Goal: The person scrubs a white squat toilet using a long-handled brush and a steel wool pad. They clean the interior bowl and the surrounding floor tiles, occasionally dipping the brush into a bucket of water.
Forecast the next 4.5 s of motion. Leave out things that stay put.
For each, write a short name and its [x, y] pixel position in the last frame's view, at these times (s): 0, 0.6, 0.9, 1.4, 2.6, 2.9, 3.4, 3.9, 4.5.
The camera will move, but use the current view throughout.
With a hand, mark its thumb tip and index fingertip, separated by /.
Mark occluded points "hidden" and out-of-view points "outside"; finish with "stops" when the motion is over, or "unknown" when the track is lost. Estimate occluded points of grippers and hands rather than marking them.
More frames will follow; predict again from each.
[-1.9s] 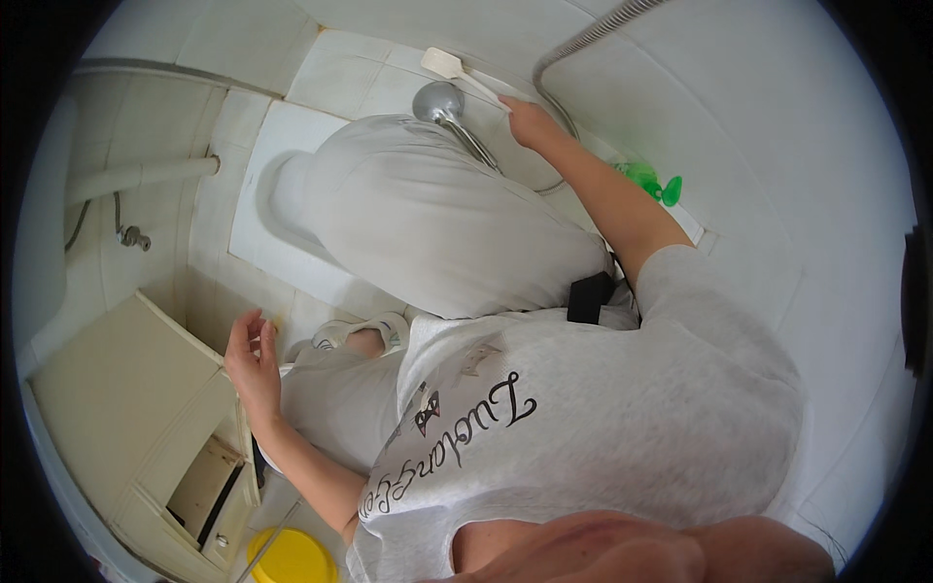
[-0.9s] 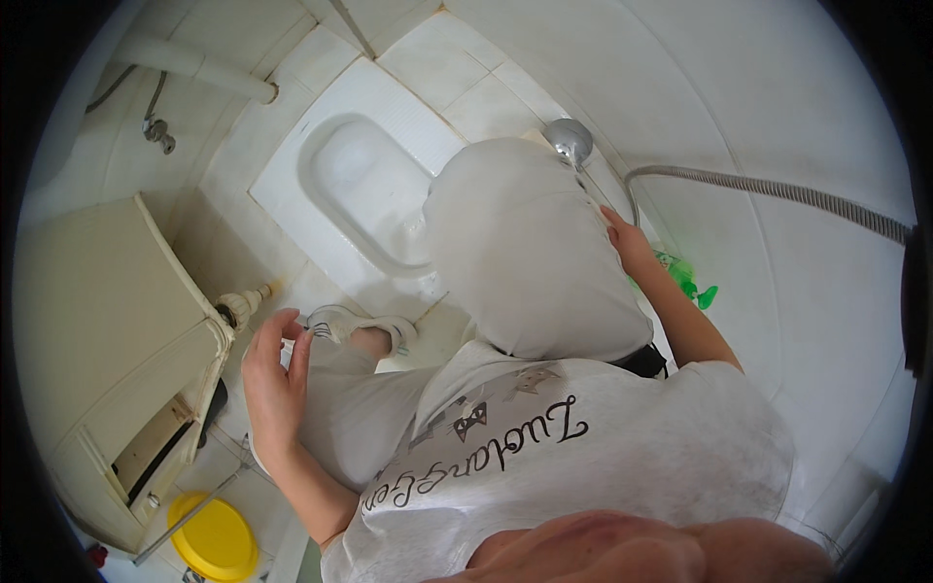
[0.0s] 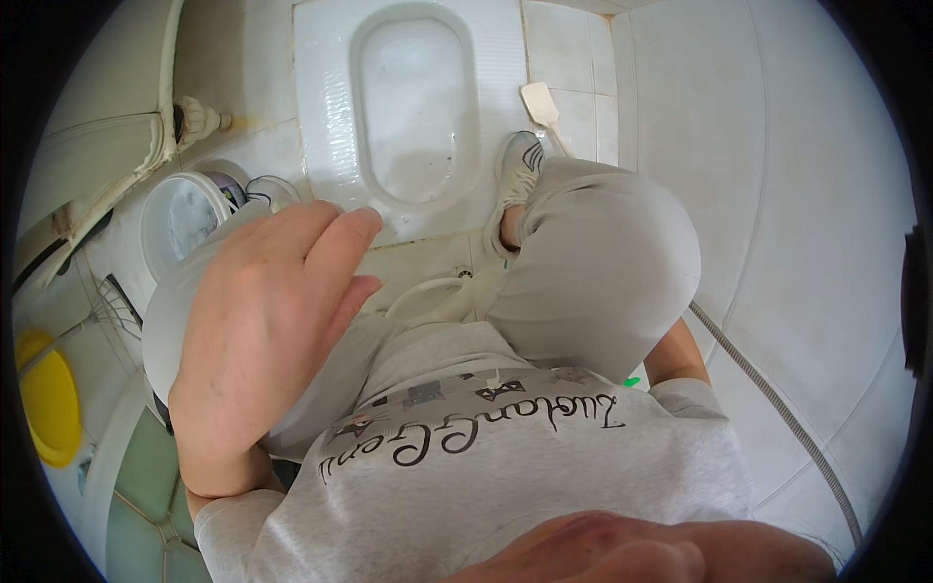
long-handled cream toilet brush: [560, 144] [566, 128] [562, 60] [568, 115] [542, 154] [530, 217] [506, 206] [473, 193] [465, 178]
left hand: [355, 283]/[362, 229] [328, 287]/[328, 229] [336, 274]/[336, 221] [334, 284]/[334, 235] [356, 326]/[342, 289] [315, 338]/[304, 308] [333, 364]/[349, 325] [346, 371]/[354, 336] [356, 364]/[365, 325]
right hand: [595, 179]/[592, 157] [596, 156]/[590, 134] [582, 94]/[573, 76] [593, 154]/[584, 127] [565, 175]/[550, 148] [551, 231]/[540, 212] [539, 215]/[540, 211] [504, 199]/[512, 202] [480, 196]/[483, 201]

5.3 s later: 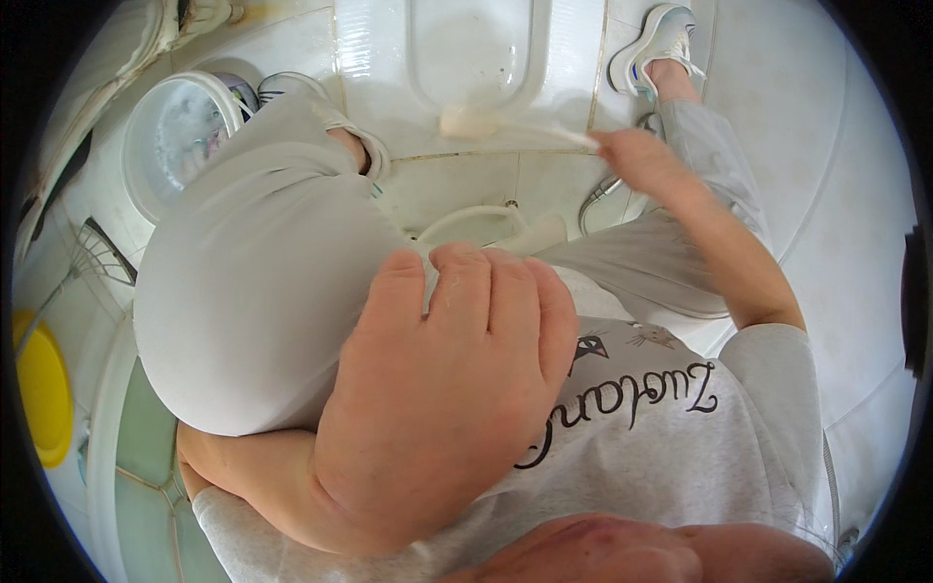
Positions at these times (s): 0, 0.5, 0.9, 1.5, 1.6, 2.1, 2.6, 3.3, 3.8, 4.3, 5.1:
long-handled cream toilet brush: [550, 133] [491, 108] [527, 108] [486, 108] [516, 120] [493, 121] [556, 32] [594, 43] [600, 38] [595, 18] [502, 108]
left hand: [481, 335]/[510, 282] [479, 323]/[508, 269] [474, 333]/[502, 273] [485, 338]/[513, 273] [487, 336]/[514, 274] [488, 334]/[516, 276] [487, 342]/[508, 284] [496, 351]/[510, 298] [505, 358]/[517, 305] stops
right hand: [604, 150]/[598, 141] [516, 117]/[538, 133] [547, 112]/[567, 120] [502, 121]/[525, 141] [535, 132]/[560, 148] [514, 141]/[526, 156] [593, 59]/[578, 43] [630, 58]/[605, 46] [638, 68]/[619, 58] [628, 42]/[616, 37] [557, 126]/[535, 115]

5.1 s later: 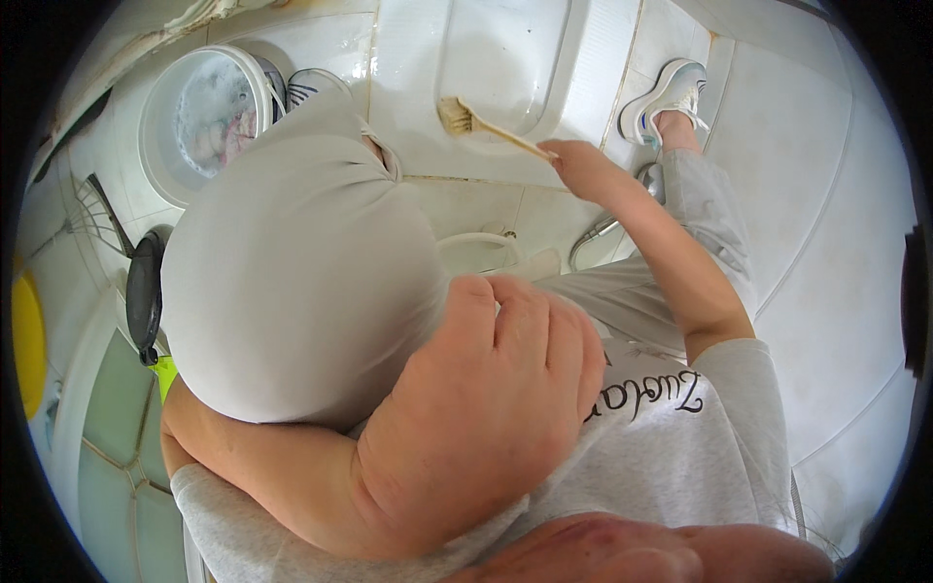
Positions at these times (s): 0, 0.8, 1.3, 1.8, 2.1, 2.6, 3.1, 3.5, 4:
long-handled cream toilet brush: [519, 141] [520, 153] [495, 71] [553, 106] [516, 89] [479, 75] [494, 130] [513, 163] [566, 47]
left hand: [519, 370]/[540, 327] [517, 368]/[548, 322] [511, 367]/[545, 319] [500, 371]/[536, 315] [495, 364]/[526, 314] [478, 359]/[518, 280] [488, 362]/[529, 285] [493, 370]/[531, 296] [473, 360]/[513, 296]
right hand: [568, 166]/[548, 153] [550, 167]/[543, 169] [539, 116]/[519, 86] [568, 162]/[569, 135] [543, 135]/[547, 115] [483, 129]/[494, 130] [523, 196]/[534, 187] [546, 223]/[558, 221] [572, 102]/[577, 116]

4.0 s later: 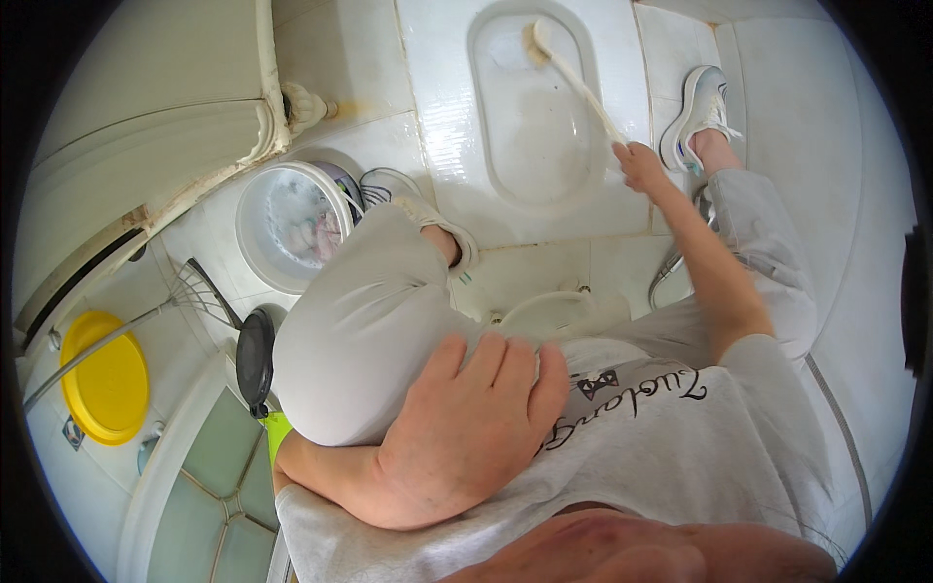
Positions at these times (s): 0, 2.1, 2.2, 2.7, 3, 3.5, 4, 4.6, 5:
long-handled cream toilet brush: [589, 96] [566, 84] [581, 95] [570, 84] [557, 82] [566, 89] [599, 120] [592, 113] [571, 87]
left hand: [512, 407]/[539, 356] [531, 397]/[546, 352] [523, 393]/[541, 348] [533, 395]/[538, 357] [533, 396]/[538, 360] [539, 395]/[540, 362] [532, 403]/[547, 362] [537, 411]/[534, 379] [537, 405]/[533, 373]
right hand: [610, 150]/[619, 162] [561, 111]/[567, 128] [581, 131]/[581, 150] [571, 117]/[573, 138] [549, 101]/[551, 126] [557, 114]/[562, 138] [584, 143]/[581, 171] [581, 139]/[580, 162] [563, 108]/[564, 130]

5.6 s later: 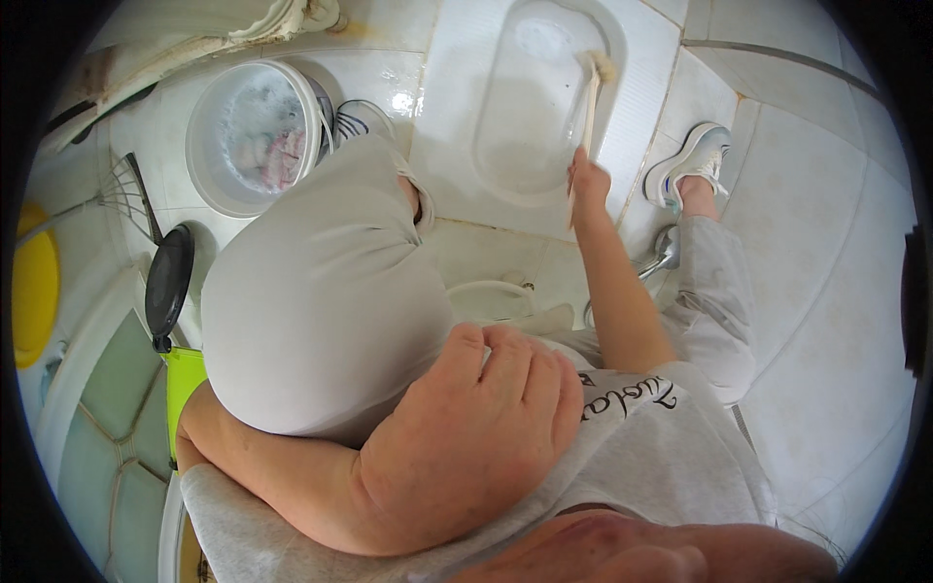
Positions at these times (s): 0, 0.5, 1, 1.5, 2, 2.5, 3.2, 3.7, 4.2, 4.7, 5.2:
long-handled cream toilet brush: [588, 124] [550, 83] [566, 101] [614, 95] [567, 114] [612, 86] [588, 88] [622, 123] [612, 182] [596, 117] [589, 128]
left hand: [520, 405]/[528, 369] [521, 404]/[528, 362] [522, 394]/[528, 353] [523, 387]/[534, 344] [529, 392]/[535, 357] [511, 389]/[533, 346] [528, 388]/[537, 347] [530, 407]/[540, 365] [516, 409]/[531, 368] [506, 409]/[531, 369] [505, 408]/[526, 365]
right hand: [577, 149]/[570, 169] [550, 112]/[561, 123] [570, 131]/[568, 136] [618, 116]/[615, 120] [579, 134]/[569, 136] [636, 112]/[635, 111] [605, 107]/[605, 122] [654, 169]/[665, 173] [656, 212]/[667, 222] [619, 159]/[632, 175] [622, 172]/[634, 177]

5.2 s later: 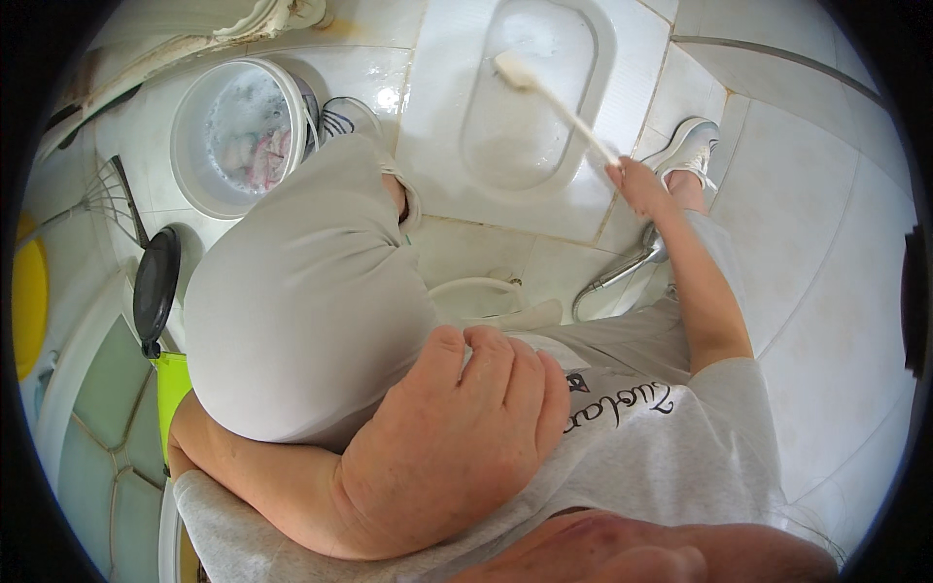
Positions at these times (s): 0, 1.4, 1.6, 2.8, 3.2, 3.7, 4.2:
long-handled cream toilet brush: [576, 122] [532, 108] [521, 197] [555, 204] [631, 203] [569, 159] [567, 81]
left hand: [499, 411]/[519, 367] [502, 408]/[526, 367] [512, 418]/[536, 376] [508, 426]/[516, 390] [511, 444]/[519, 411] [500, 438]/[515, 404] [492, 405]/[510, 364]
right hand: [610, 167]/[621, 171] [537, 167]/[537, 176] [552, 262]/[554, 267] [589, 222]/[594, 224] [668, 258]/[671, 254] [606, 190]/[609, 181] [588, 107]/[590, 93]

